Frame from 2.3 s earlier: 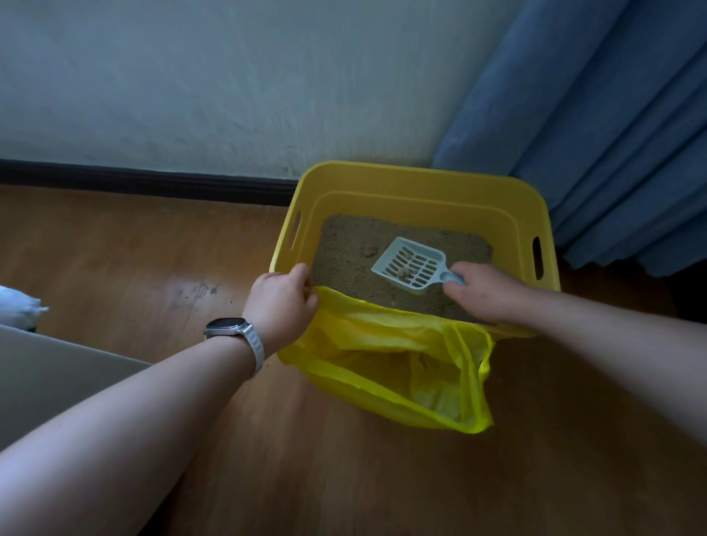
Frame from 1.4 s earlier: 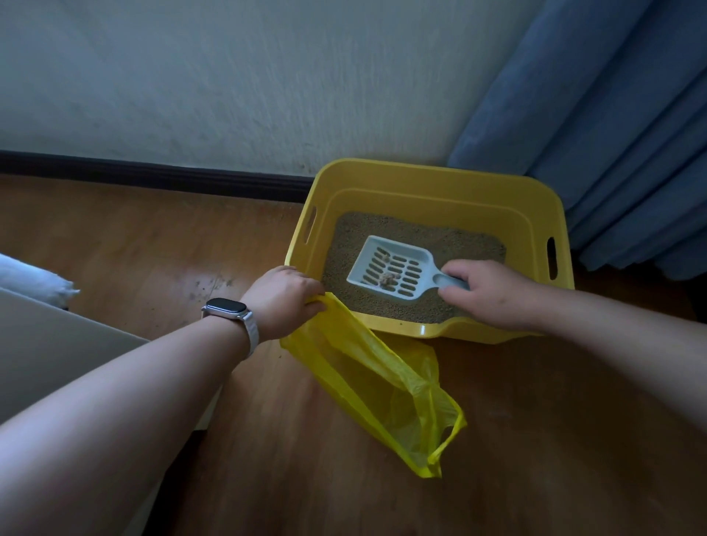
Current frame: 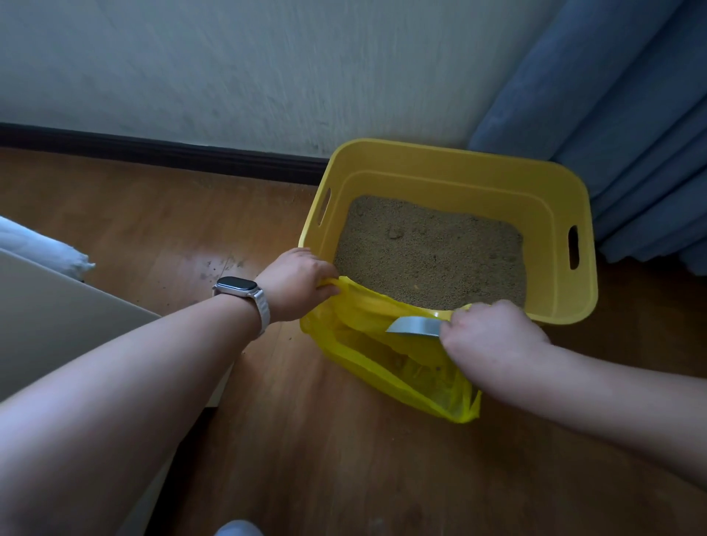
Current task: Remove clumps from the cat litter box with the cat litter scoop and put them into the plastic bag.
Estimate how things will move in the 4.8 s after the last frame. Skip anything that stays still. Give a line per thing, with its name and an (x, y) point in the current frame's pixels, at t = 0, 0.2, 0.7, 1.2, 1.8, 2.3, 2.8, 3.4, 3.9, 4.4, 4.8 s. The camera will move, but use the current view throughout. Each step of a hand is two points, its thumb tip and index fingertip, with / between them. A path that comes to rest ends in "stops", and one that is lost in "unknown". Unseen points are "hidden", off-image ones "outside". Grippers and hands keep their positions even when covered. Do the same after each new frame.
pale blue slotted litter scoop: (423, 326) (420, 322) (413, 277) (471, 269) (428, 244) (404, 232) (388, 222) (406, 216) (437, 221) (438, 228) (435, 246)
right hand: (459, 331)/(448, 326) (461, 325)/(442, 312) (451, 291)/(441, 285) (493, 272)/(502, 276) (436, 250)/(448, 263) (405, 238)/(415, 246) (391, 233)/(402, 238) (423, 234)/(430, 246) (450, 242)/(457, 255) (457, 251)/(466, 264) (460, 269)/(477, 280)

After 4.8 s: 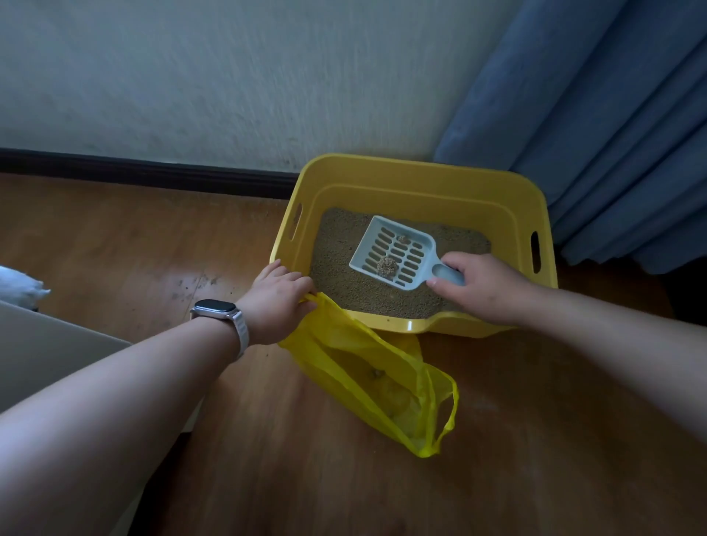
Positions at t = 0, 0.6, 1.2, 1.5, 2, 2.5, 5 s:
pale blue slotted litter scoop: (403, 256) (396, 364) (385, 352) (392, 295) (473, 298) (467, 316) hidden
right hand: (427, 278)/(445, 288) (425, 382)/(434, 368) (456, 369)/(438, 359) (424, 320)/(426, 308) (495, 282)/(512, 299) (500, 304)/(498, 323) unknown

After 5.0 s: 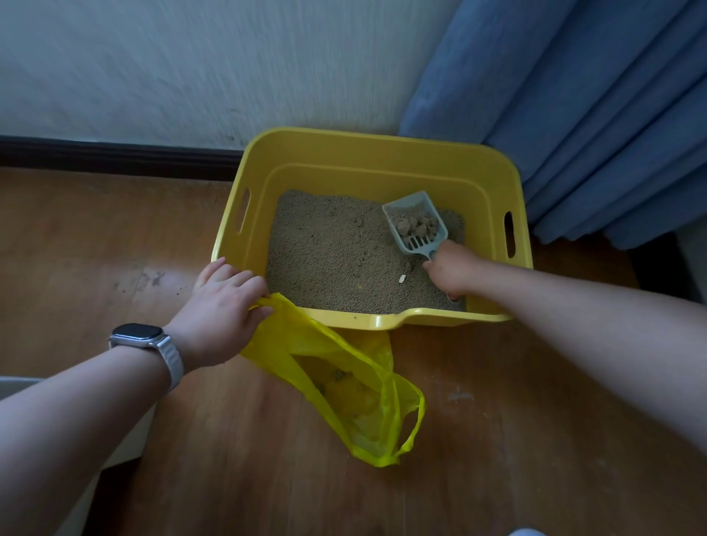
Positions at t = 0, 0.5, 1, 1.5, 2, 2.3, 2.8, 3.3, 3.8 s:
pale blue slotted litter scoop: hidden (391, 220) (358, 227) (365, 223) (365, 260) (349, 322) (352, 403) (349, 402) (331, 327)
yellow plastic bag: (340, 376) (340, 379) (340, 379) (340, 378) (340, 381) (340, 385) (324, 379) (326, 380) (339, 384)

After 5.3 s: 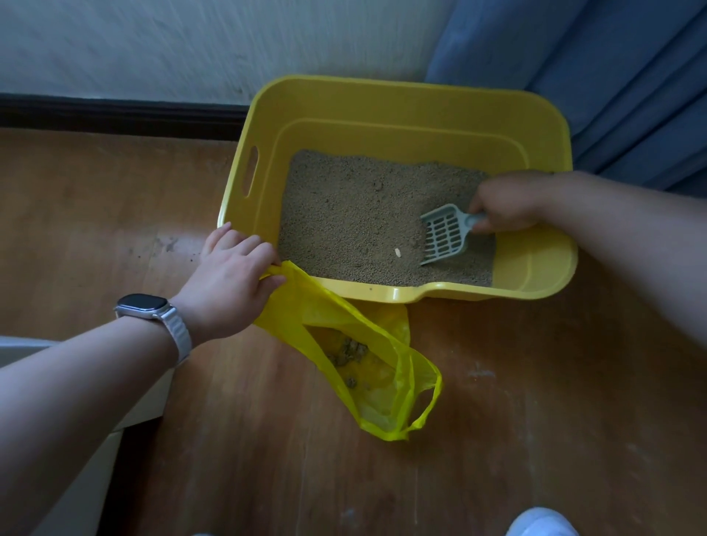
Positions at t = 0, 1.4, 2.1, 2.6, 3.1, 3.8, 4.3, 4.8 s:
pale blue slotted litter scoop: (451, 231) (331, 251) (323, 229) (381, 210) (388, 206) (355, 234) (357, 334) (356, 328)
right hand: (470, 227)/(479, 228) (344, 258)/(352, 253) (349, 246)/(357, 245) (407, 232)/(415, 235) (413, 229)/(422, 235) (390, 266)/(404, 265) (409, 359)/(404, 345) (407, 356)/(393, 325)

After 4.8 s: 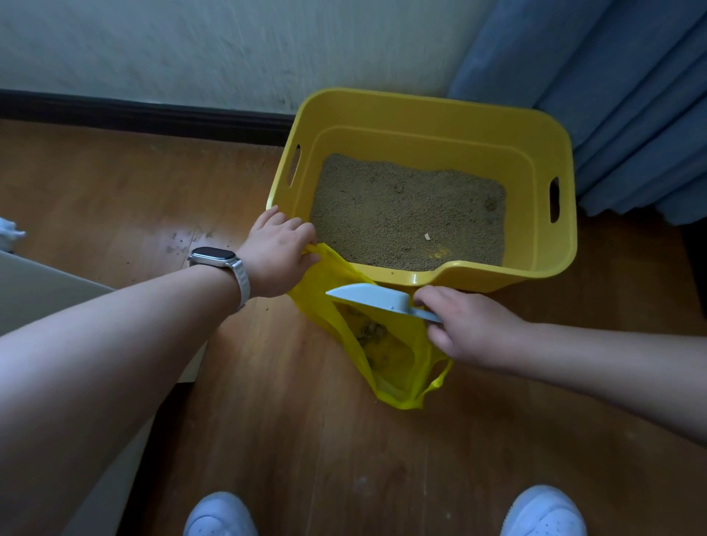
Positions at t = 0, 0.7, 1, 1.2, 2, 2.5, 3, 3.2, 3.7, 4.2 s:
pale blue slotted litter scoop: (381, 300) (426, 199) (464, 246) (453, 243) (417, 200) (405, 185) (374, 182) (370, 183) (395, 169) (419, 175)
yellow plastic bag: (371, 330) (377, 326) (377, 325) (378, 325) (377, 320) (379, 317) (376, 316) (379, 316) (379, 322) (380, 326)
right hand: (425, 325)/(413, 299) (449, 220)/(453, 217) (479, 248)/(496, 246) (469, 250)/(483, 248) (423, 208)/(440, 210) (413, 192)/(419, 186) (381, 193)/(386, 195) (391, 196)/(394, 198) (416, 186)/(417, 187) (443, 192)/(447, 199)

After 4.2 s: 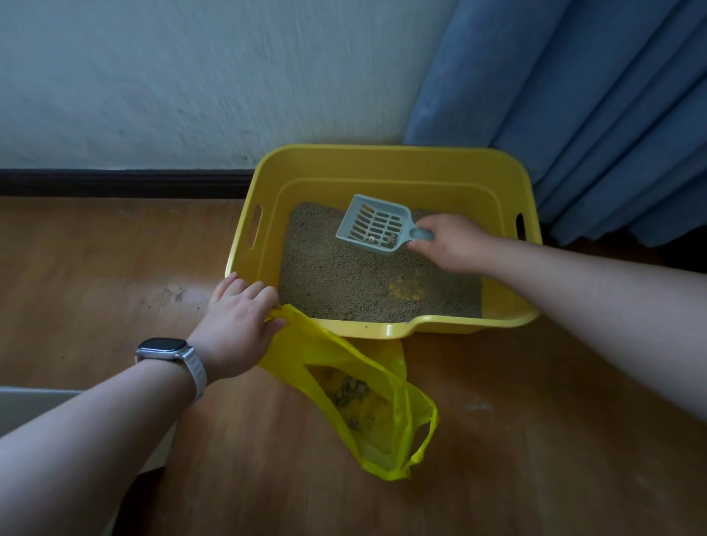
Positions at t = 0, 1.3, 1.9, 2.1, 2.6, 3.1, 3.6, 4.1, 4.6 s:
pale blue slotted litter scoop: (382, 225) (369, 423) (363, 404) (345, 386) (392, 276) (359, 300) (361, 306) stops
yellow plastic bag: (356, 390) (342, 384) (347, 388) (350, 397) (352, 391) (354, 390) (351, 390) (340, 391) (327, 380)
left hand: (283, 317)/(272, 314) (283, 314)/(275, 305) (283, 313)/(274, 303) (283, 314)/(273, 304) (283, 313)/(273, 304) (285, 314)/(275, 304) (285, 314)/(276, 304) (266, 332)/(271, 298) (229, 308)/(239, 306)
right hand: (409, 240)/(414, 246) (399, 429)/(421, 426) (388, 398)/(412, 424) (377, 371)/(416, 382) (417, 279)/(434, 293) (385, 305)/(385, 307) (376, 293)/(389, 301) (424, 446)/(410, 425) (402, 411)/(412, 406)

